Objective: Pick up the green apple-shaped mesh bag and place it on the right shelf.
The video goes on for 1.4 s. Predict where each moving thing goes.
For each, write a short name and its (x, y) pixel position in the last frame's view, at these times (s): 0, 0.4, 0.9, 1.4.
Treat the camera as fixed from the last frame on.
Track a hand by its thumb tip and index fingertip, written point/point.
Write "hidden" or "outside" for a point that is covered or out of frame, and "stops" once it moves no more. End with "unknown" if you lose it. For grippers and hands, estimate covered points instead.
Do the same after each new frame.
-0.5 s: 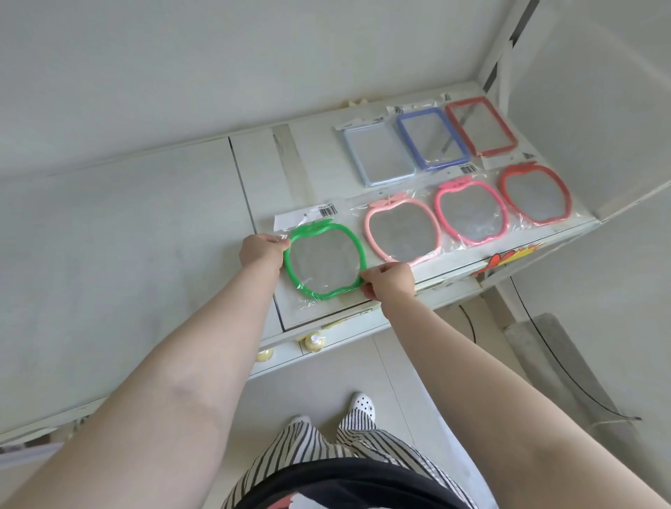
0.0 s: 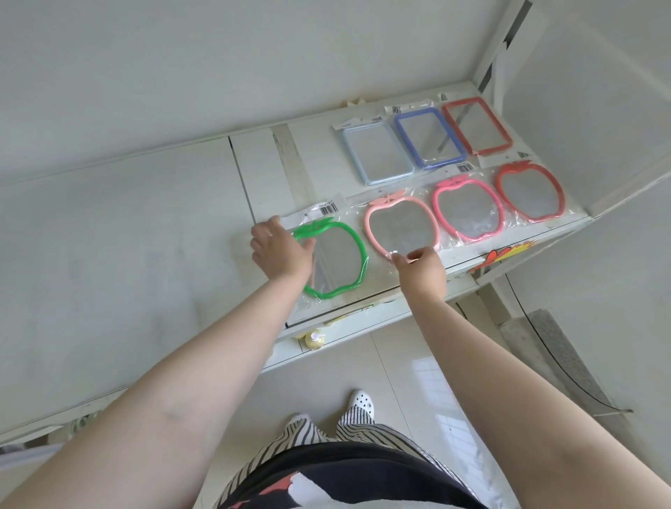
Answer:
left hand: (310, 237)/(275, 221) (352, 270)/(306, 230) (351, 263)/(310, 224) (435, 234)/(408, 202)
right hand: (398, 253)/(410, 257) (405, 250)/(435, 249) (409, 253)/(435, 249) (471, 222)/(478, 200)

